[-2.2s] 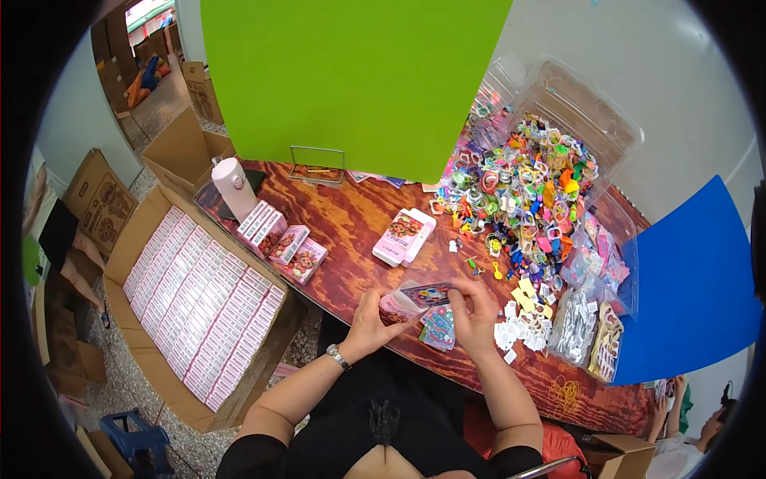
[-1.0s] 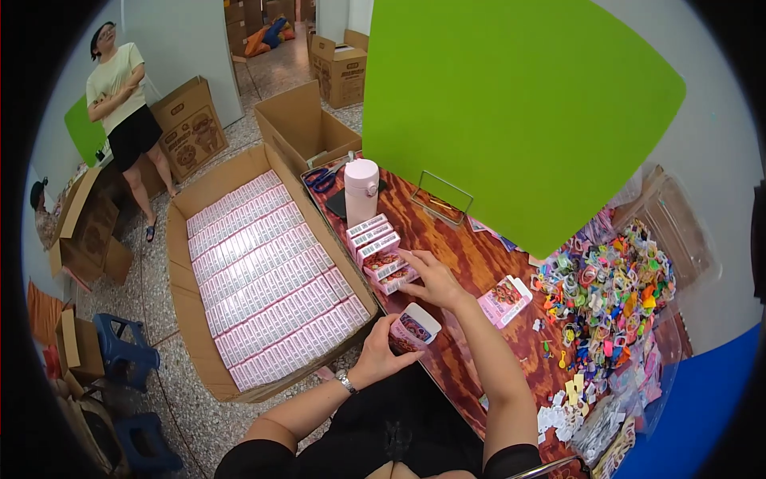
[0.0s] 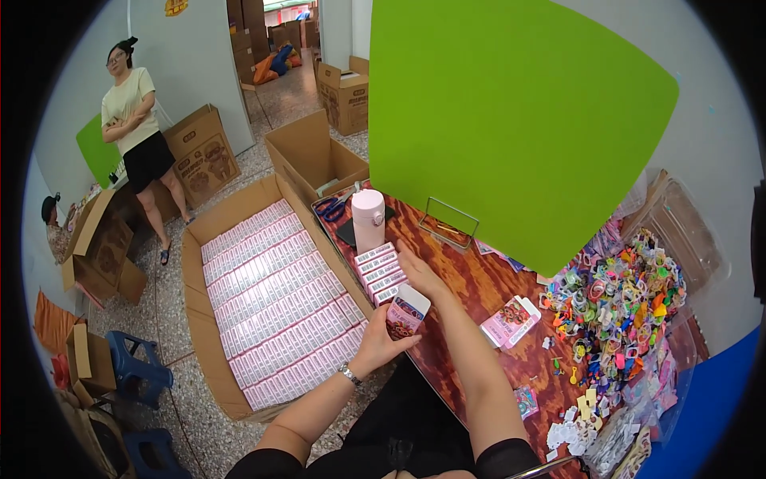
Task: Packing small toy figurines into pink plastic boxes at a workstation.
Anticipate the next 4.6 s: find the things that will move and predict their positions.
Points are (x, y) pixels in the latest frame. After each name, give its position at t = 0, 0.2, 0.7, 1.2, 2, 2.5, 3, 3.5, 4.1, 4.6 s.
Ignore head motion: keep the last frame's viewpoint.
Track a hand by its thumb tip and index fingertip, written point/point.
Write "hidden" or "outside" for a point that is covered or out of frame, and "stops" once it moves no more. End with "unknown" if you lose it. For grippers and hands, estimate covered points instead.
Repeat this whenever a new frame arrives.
pink toy carton: (406, 314) (406, 314) (415, 330) (464, 368) (488, 378) (487, 378) (485, 377) (489, 377) (491, 379) (503, 388)
colorful sticker packet: (408, 309) (409, 308) (419, 323) (470, 363) (493, 375) (492, 375) (491, 372) (494, 373) (497, 375) (504, 386)
white toy bracelet: hidden hidden hidden hidden (576, 355) (563, 366) (554, 380) (522, 377) (512, 368) hidden
left hand: (420, 338)/(397, 304) (421, 338)/(399, 304) (425, 353)/(412, 317) (465, 391)/(459, 352) (483, 400)/(482, 361) (487, 400)/(481, 362) (481, 393)/(479, 360) (484, 394)/(487, 357) (490, 398)/(488, 354) (496, 403)/(501, 361)
right hand: (400, 256)/(399, 242) (398, 251)/(396, 241) (498, 342)/(499, 326) (570, 347)/(577, 340) (580, 350)/(574, 345) (563, 366)/(565, 358) (552, 380)/(554, 373) (525, 376)/(523, 361) (524, 375)/(527, 363) (565, 387)/(567, 383)

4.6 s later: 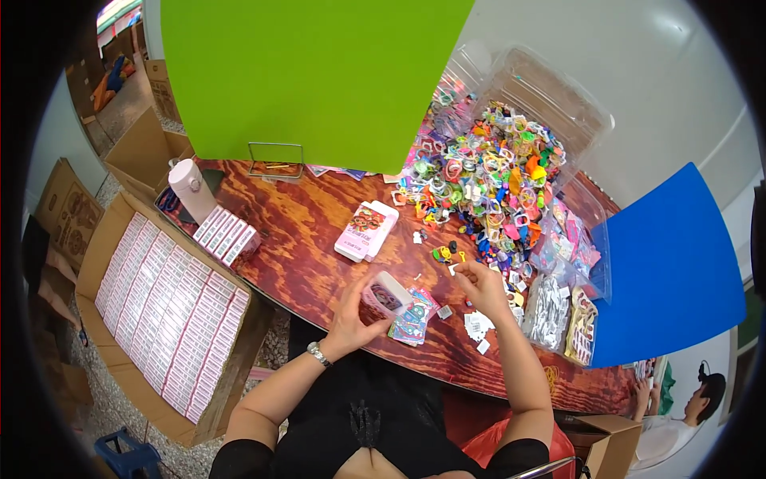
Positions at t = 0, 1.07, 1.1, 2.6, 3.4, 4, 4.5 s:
small white tag: (444, 313) (444, 313) (444, 313) (445, 314) (391, 291) hidden hidden
left hand: (388, 317)/(368, 273) (385, 322)/(367, 279) (384, 322)/(366, 279) (387, 322)/(371, 280) (386, 318)/(367, 279) (390, 318)/(361, 270) (391, 326)/(376, 292)
right hand: (457, 275)/(458, 270) (452, 304)/(458, 299) (461, 298)/(465, 294) (439, 316)/(446, 309) (400, 294)/(399, 283) (401, 305)/(403, 291) (400, 304)/(398, 290)

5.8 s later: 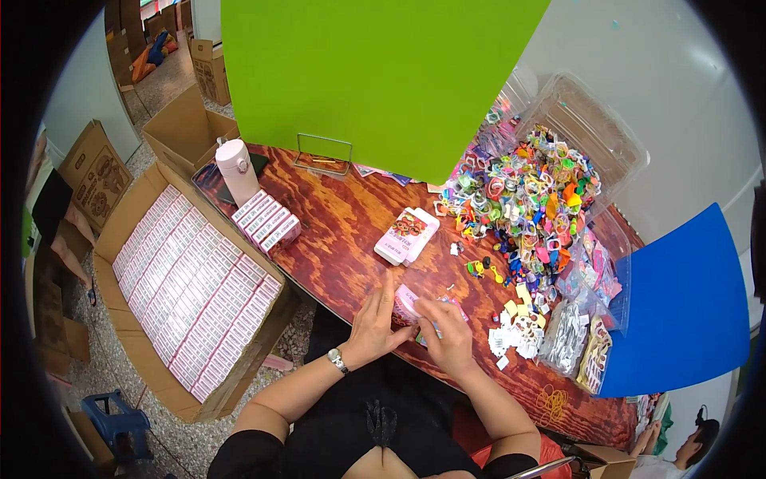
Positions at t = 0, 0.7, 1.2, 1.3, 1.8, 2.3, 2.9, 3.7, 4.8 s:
pink toy carton: (408, 308) (410, 308) (405, 308) (405, 307) (404, 307) (403, 308) (401, 307) (289, 231) (290, 239)
pink toy carton: (402, 236) (402, 236) (402, 236) (402, 236) (402, 236) (402, 236) (402, 236) (401, 235) (378, 280)
left hand: (412, 326)/(387, 271) (410, 327)/(394, 280) (408, 324)/(389, 276) (405, 325)/(390, 277) (400, 323)/(387, 275) (403, 326)/(386, 274) (405, 326)/(382, 270) (299, 245)/(295, 218) (394, 302)/(365, 265)
right hand: (421, 320)/(424, 299) (418, 317)/(422, 297) (416, 317)/(417, 302) (417, 317)/(418, 301) (417, 317)/(416, 303) (420, 321)/(416, 305) (416, 324)/(417, 305) (397, 260)/(407, 236) (397, 311)/(401, 295)

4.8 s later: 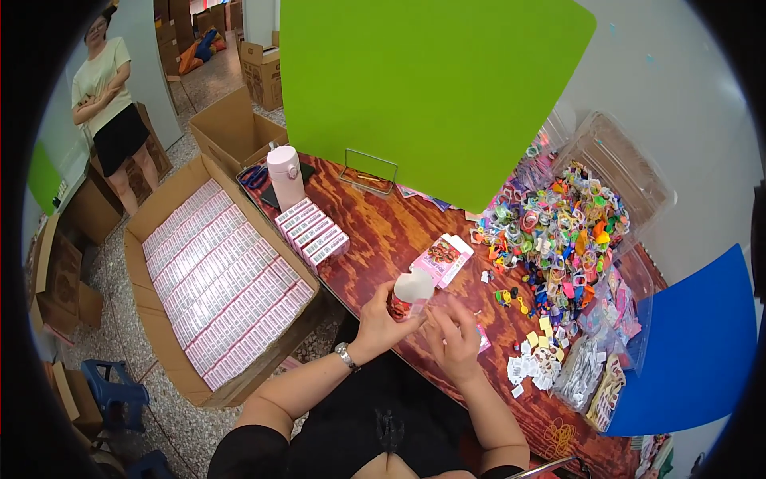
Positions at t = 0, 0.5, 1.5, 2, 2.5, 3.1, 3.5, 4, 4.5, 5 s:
pink toy carton: (410, 297) (420, 310) (407, 315) (411, 319) (414, 320) (426, 320) (426, 327) (430, 323) stops
colorful sticker packet: (472, 338) (472, 338) (472, 338) (472, 338) (472, 338) (478, 334) (441, 325) (432, 322) stops
left hand: (423, 319)/(399, 282) (420, 331)/(417, 302) (412, 333)/(408, 288) (414, 332)/(409, 290) (426, 349)/(411, 293) (426, 343)/(413, 303) (427, 346)/(418, 313) (423, 344)/(415, 306) (428, 344)/(420, 306) (430, 345)/(422, 304)
right hand: (424, 328)/(431, 313) (430, 323)/(433, 306) (426, 324)/(426, 311) (424, 327)/(426, 310) (443, 332)/(446, 316) (503, 325)/(501, 320) (455, 327)/(454, 316) (501, 306)/(510, 294) (507, 301)/(512, 296) (462, 326)/(468, 309)

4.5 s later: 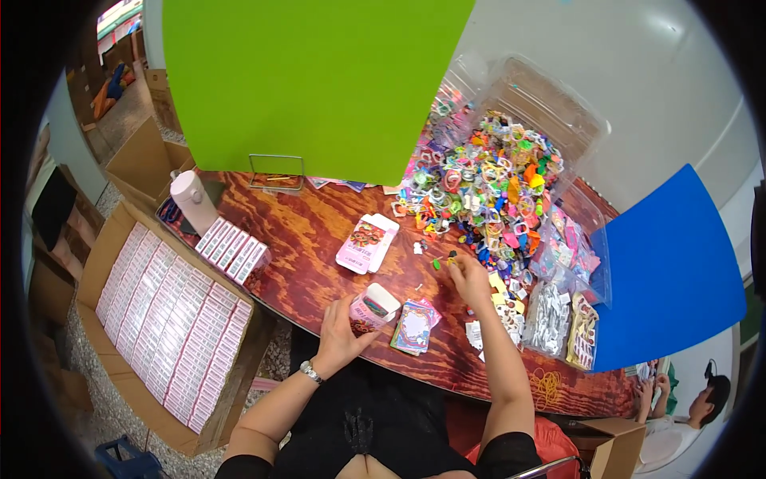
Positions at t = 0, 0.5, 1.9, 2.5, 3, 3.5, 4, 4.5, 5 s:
pink toy carton: (373, 310) (373, 310) (376, 314) (378, 317) (380, 317) (388, 317) (395, 317) (390, 317) (385, 313)
colorful sticker packet: (376, 307) (377, 305) (381, 310) (384, 312) (386, 312) (394, 313) (399, 313) (392, 312) (385, 311)
small white tag: (487, 355) (487, 355) (487, 355) (490, 368) (489, 359) (491, 335) (492, 340) (399, 310) hidden
left hand: (379, 331)/(359, 296) (382, 332)/(360, 293) (382, 337)/(364, 294) (384, 340)/(367, 296) (385, 339)/(369, 295) (391, 339)/(375, 294) (394, 339)/(380, 294) (395, 335)/(381, 295) (395, 336)/(373, 295)
right hand: (451, 266)/(456, 260) (406, 306)/(407, 288) (496, 331)/(495, 330) (487, 361)/(491, 362) (487, 359)/(494, 356) (482, 337)/(486, 333) (489, 342)/(493, 339) (406, 319)/(405, 306) (401, 323)/(400, 312)

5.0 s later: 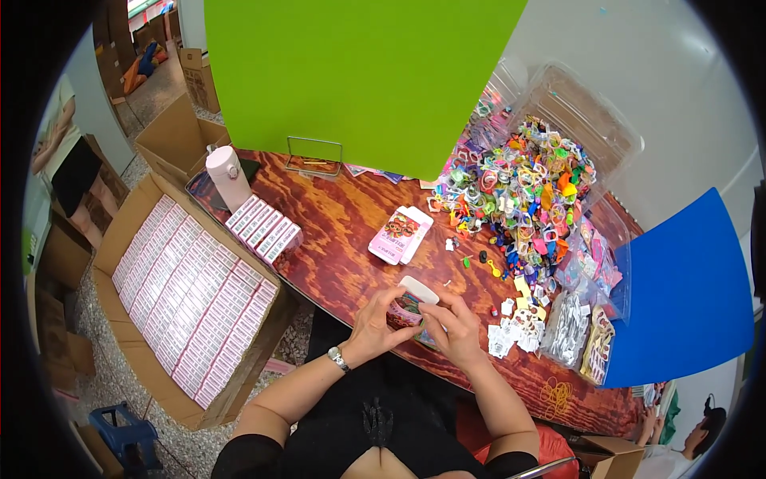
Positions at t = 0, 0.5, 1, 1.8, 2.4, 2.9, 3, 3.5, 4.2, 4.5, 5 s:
pink toy carton: (409, 305) (403, 316) (402, 313) (399, 307) (288, 245) (296, 239) (299, 243) (309, 271) stops
pink toy carton: (397, 235) (397, 235) (397, 235) (397, 235) (398, 233) (392, 243) (391, 254) (363, 276) (373, 290) stops
left hand: (417, 329)/(401, 286) (414, 334)/(399, 295) (409, 332)/(396, 285) (402, 326)/(376, 274) (314, 261)/(310, 229) (316, 252)/(298, 220) (322, 255)/(299, 220) (386, 296)/(347, 261) (385, 306)/(350, 260) (390, 316)/(363, 266) (387, 312)/(370, 282)
right hand: (425, 316)/(425, 305) (421, 317)/(421, 306) (415, 311)/(414, 302) (407, 310)/(408, 285) (387, 269)/(392, 240) (404, 267)/(400, 254) (399, 283)/(395, 271) (380, 335)/(371, 327) (383, 301)/(385, 285) (383, 308)/(385, 302) (389, 301)/(390, 292)

